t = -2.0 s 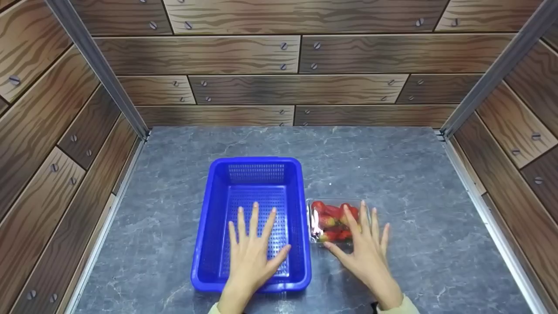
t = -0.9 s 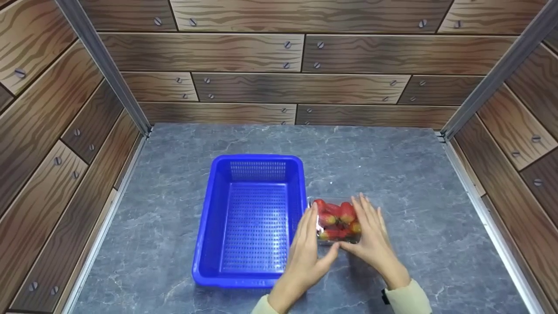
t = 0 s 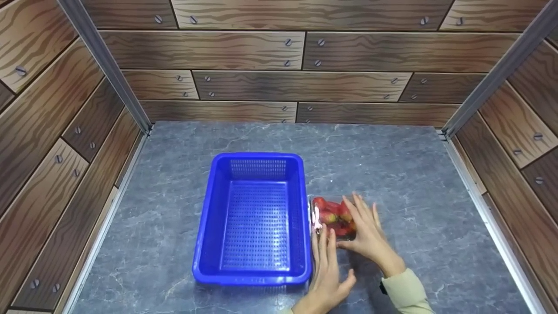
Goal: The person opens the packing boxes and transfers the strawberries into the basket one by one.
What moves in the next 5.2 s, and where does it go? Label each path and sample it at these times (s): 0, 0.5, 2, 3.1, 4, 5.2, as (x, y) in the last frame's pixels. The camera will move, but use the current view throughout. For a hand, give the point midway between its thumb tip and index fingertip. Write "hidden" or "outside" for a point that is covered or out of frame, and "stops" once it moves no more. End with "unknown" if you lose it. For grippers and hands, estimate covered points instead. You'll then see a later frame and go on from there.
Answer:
left hand: (348, 253) (332, 256) (322, 234) unknown
right hand: (346, 225) (344, 225) (340, 224) (342, 222) (344, 222) (355, 211)

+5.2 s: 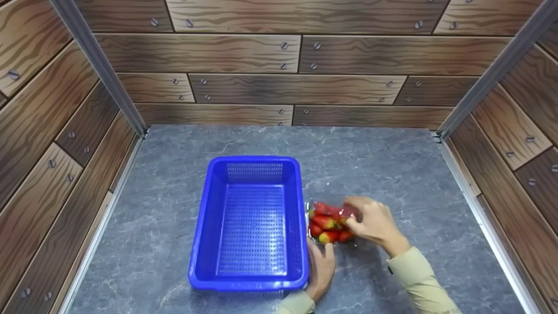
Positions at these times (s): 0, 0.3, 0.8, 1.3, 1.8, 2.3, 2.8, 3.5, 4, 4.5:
clear plastic clamshell box: (334, 222) (335, 220) (335, 214) (336, 209) stops
right hand: (351, 214) (352, 211) (362, 191) (368, 176) (365, 177) (362, 187) (347, 198) (331, 225) stops

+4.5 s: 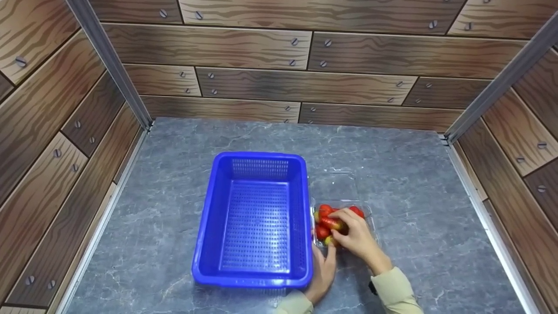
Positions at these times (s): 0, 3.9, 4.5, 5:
long strawberry with green stem: (332, 223) (271, 230) stops
left hand: (329, 239) (331, 279) (299, 311) (213, 240)
right hand: (338, 226) (277, 232) (277, 237) (276, 237)

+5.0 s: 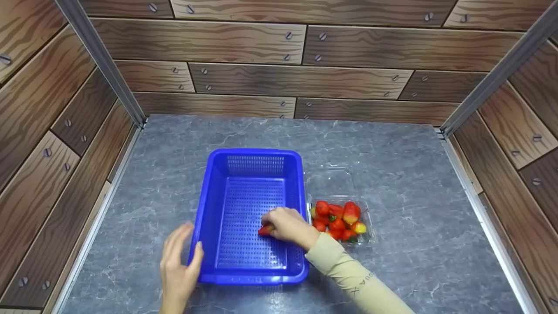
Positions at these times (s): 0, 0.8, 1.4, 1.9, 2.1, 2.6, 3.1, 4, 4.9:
long strawberry with green stem: (268, 230) (266, 233) (266, 237) (272, 242) stops
small round red strawberry: (322, 207) (322, 207) (322, 207) (322, 207) (322, 207) (322, 207) (324, 209) (329, 210) (314, 190)
right hand: (272, 234) (272, 235) (272, 235) (287, 205) (306, 192) (332, 206) (327, 212) (330, 212) (316, 193)

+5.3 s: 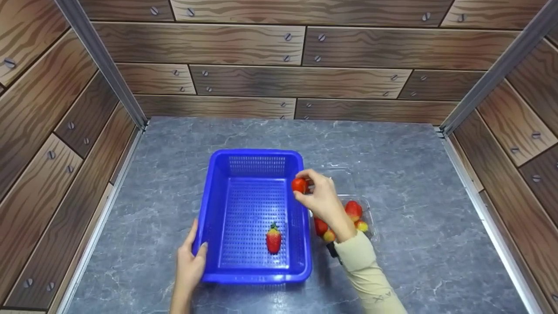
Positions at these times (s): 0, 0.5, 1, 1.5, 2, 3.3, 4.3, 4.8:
small round red strawberry: (299, 185) (276, 193) (264, 193) (254, 208) (254, 219) (252, 224) stops
right hand: (303, 189) (281, 196) (268, 197) (262, 212) (262, 221) (257, 221) (291, 185) (338, 188)

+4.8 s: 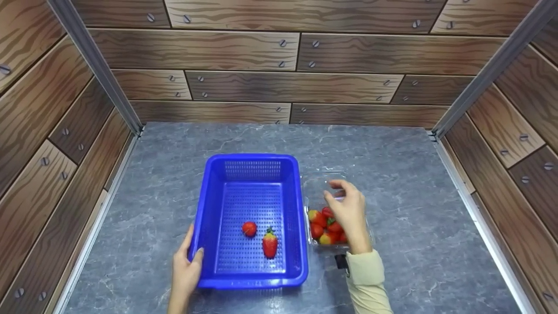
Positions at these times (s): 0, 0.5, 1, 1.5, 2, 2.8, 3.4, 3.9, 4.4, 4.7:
large red and yellow strawberry: (348, 214) (348, 213) (346, 215) (347, 215) (349, 212) (344, 202) (331, 199) (314, 198) (292, 201) (277, 206)
right hand: (334, 191) (349, 211) (351, 216) (351, 217) (351, 213) (346, 204) (334, 202) (318, 201) (296, 204) (283, 210)

